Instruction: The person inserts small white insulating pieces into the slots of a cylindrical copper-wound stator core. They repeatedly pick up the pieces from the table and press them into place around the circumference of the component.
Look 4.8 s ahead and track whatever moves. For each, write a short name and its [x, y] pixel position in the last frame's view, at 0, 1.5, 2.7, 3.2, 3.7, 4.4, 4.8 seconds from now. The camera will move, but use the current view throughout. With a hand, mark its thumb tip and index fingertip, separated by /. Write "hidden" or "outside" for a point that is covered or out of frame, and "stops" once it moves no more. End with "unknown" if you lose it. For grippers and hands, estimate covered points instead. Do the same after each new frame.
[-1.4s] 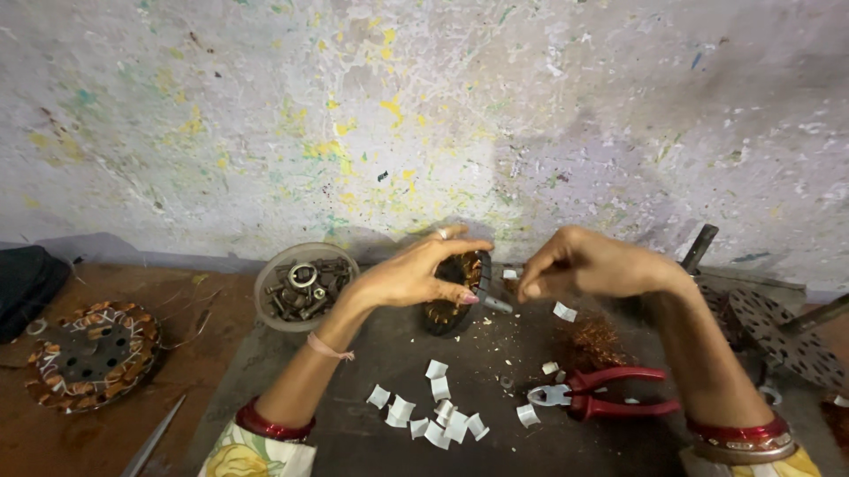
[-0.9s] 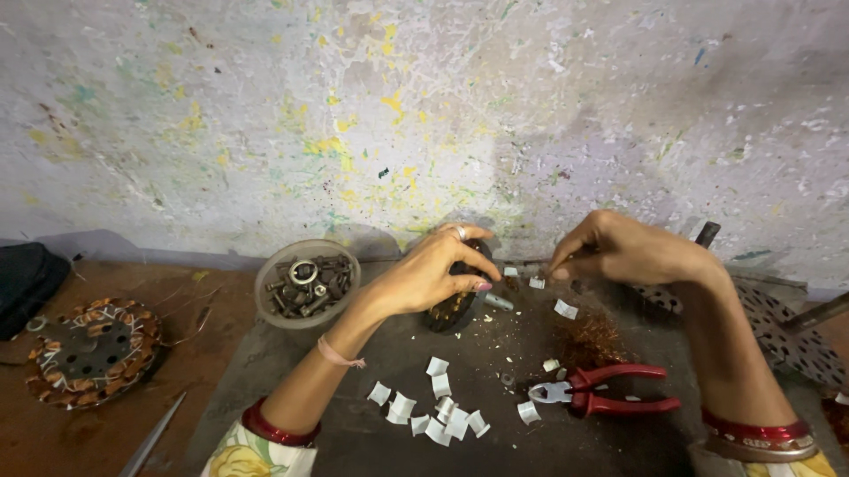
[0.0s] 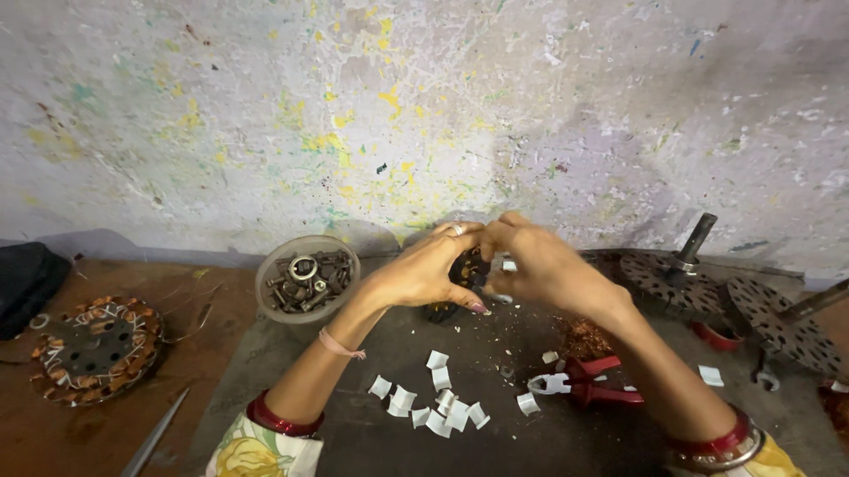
left hand: [482, 313]/[487, 244] [480, 304]/[495, 241] [492, 289]/[498, 277] [484, 303]/[491, 251] [484, 302]/[487, 235] [483, 307]/[496, 238] [483, 305]/[494, 236]
right hand: [489, 285]/[485, 256] [515, 227]/[513, 223] [541, 259]/[542, 253] [581, 255]/[575, 238] [492, 286]/[484, 261] [516, 281]/[500, 290] [507, 267]/[504, 272]

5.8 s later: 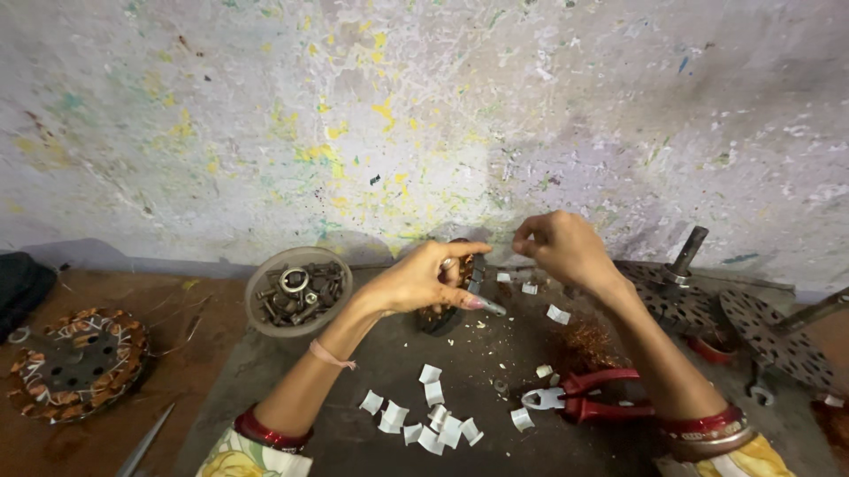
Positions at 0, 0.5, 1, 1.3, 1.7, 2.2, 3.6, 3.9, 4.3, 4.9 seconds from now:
left hand: [476, 308]/[489, 251] [483, 306]/[496, 263] [473, 306]/[491, 271] [474, 280]/[489, 268] [468, 266]/[486, 264] [473, 266]/[485, 264] [464, 300]/[480, 242] [468, 306]/[483, 249] stops
right hand: [519, 245]/[518, 244] [512, 219]/[510, 216] [512, 220]/[512, 225] [510, 220]/[510, 226] [502, 227]/[501, 231] [500, 224]/[503, 228] [498, 255]/[499, 253] [494, 269]/[492, 265] [490, 263]/[486, 252] [494, 247]/[495, 242]

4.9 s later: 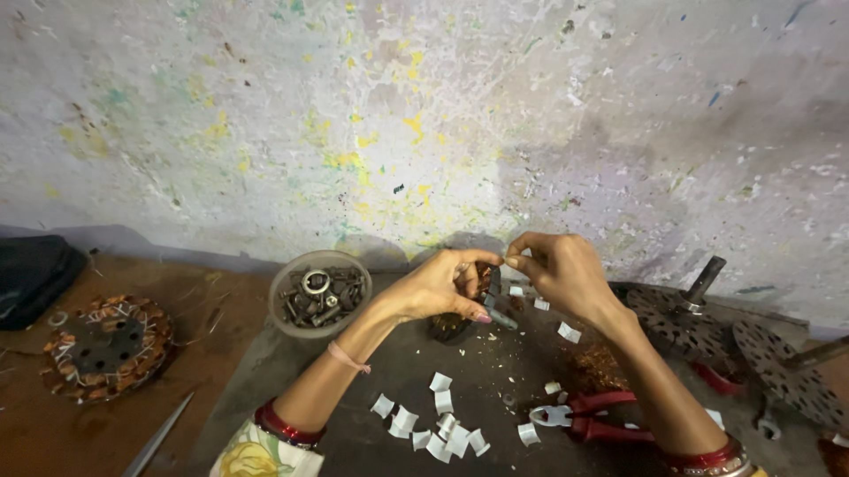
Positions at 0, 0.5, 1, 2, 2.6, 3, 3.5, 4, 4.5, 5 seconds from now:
left hand: [483, 322]/[500, 262] [484, 323]/[492, 281] [484, 321]/[487, 289] [483, 323]/[496, 269] [483, 324]/[497, 272] [484, 320]/[496, 265] [485, 324]/[498, 269] [487, 323]/[499, 271] [490, 319]/[506, 279] [488, 318]/[499, 269]
right hand: [513, 262]/[514, 257] [489, 281]/[487, 285] [491, 281]/[489, 290] [526, 276]/[523, 280] [511, 231]/[510, 245] [509, 291]/[507, 282] [522, 322]/[516, 320] [540, 262]/[536, 256] [540, 240]/[537, 243] [501, 293]/[500, 290]

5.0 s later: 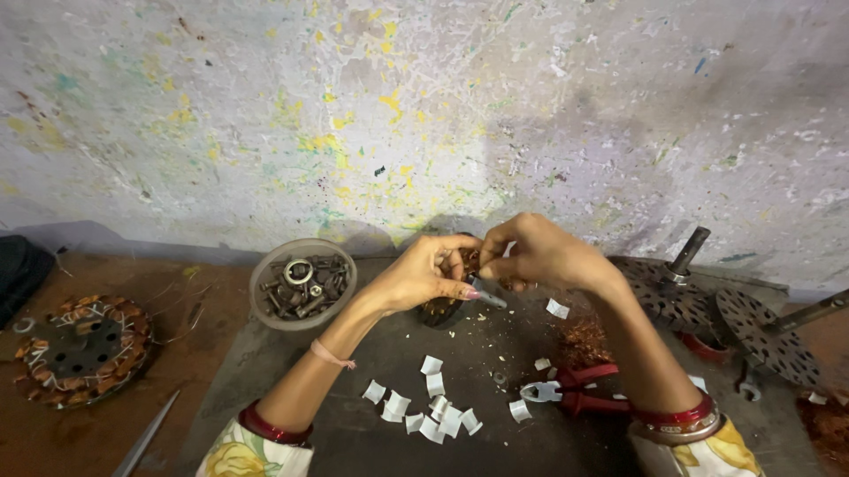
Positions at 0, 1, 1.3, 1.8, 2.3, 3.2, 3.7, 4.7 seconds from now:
left hand: [476, 298]/[485, 248] [475, 300]/[486, 251] [473, 300]/[487, 252] [476, 299]/[489, 250] [474, 295]/[474, 278] [475, 283]/[482, 264] [476, 281]/[486, 245] [475, 294]/[478, 239]
right hand: [488, 272]/[487, 270] [505, 260]/[503, 255] [531, 266]/[524, 267] [522, 226]/[526, 228] [514, 231]/[521, 237] [599, 249]/[597, 245] [556, 242]/[555, 213] [488, 250]/[489, 246]

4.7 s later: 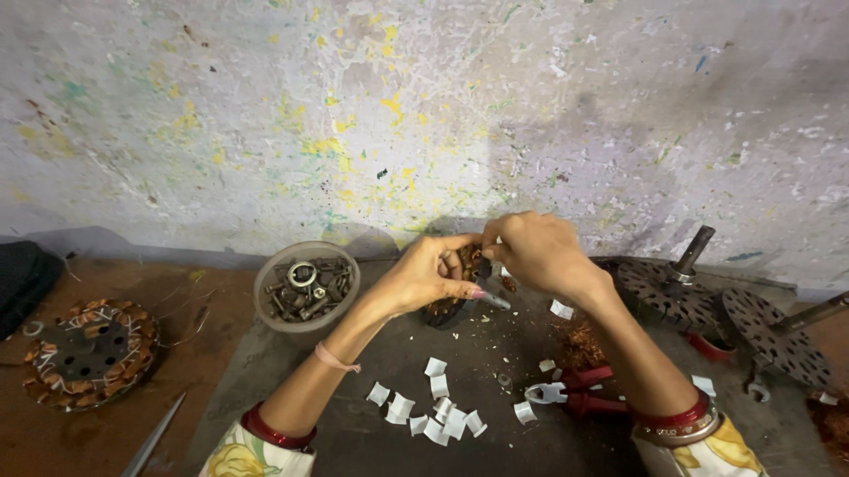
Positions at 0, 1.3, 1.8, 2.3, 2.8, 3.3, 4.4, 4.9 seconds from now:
left hand: [481, 296]/[484, 241] [479, 301]/[477, 250] [481, 303]/[491, 247] [478, 281]/[485, 274] [448, 269]/[450, 262] [475, 261]/[478, 255] [476, 302]/[485, 251] [483, 288]/[488, 236]
right hand: [494, 251]/[494, 248] [484, 246]/[486, 248] [486, 229]/[490, 239] [514, 253]/[522, 257] [501, 274]/[502, 268] [491, 284]/[490, 274] [520, 286]/[515, 291] [511, 208]/[510, 203]

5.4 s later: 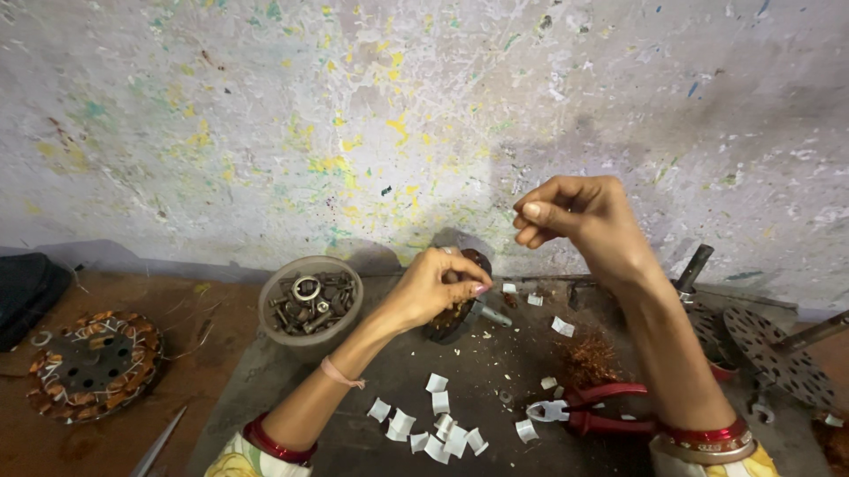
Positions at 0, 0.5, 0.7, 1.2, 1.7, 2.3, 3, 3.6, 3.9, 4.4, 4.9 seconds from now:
left hand: [485, 291]/[487, 284] [490, 314]/[499, 284] [480, 328]/[493, 273] [480, 323]/[491, 265] [480, 320]/[448, 304] [483, 322]/[473, 274] [485, 325]/[477, 265] [475, 276]/[479, 275] [473, 271]/[468, 275] [477, 273]/[474, 269] [469, 265]/[473, 277]
right hand: [528, 206]/[520, 211] [567, 220]/[563, 217] [620, 229]/[619, 226] [738, 202]/[736, 172] [503, 287]/[499, 260] [503, 272]/[500, 265] [485, 271]/[482, 266] [481, 262]/[480, 265] [479, 264]/[480, 266] [483, 260]/[483, 262] [478, 271]/[480, 268]

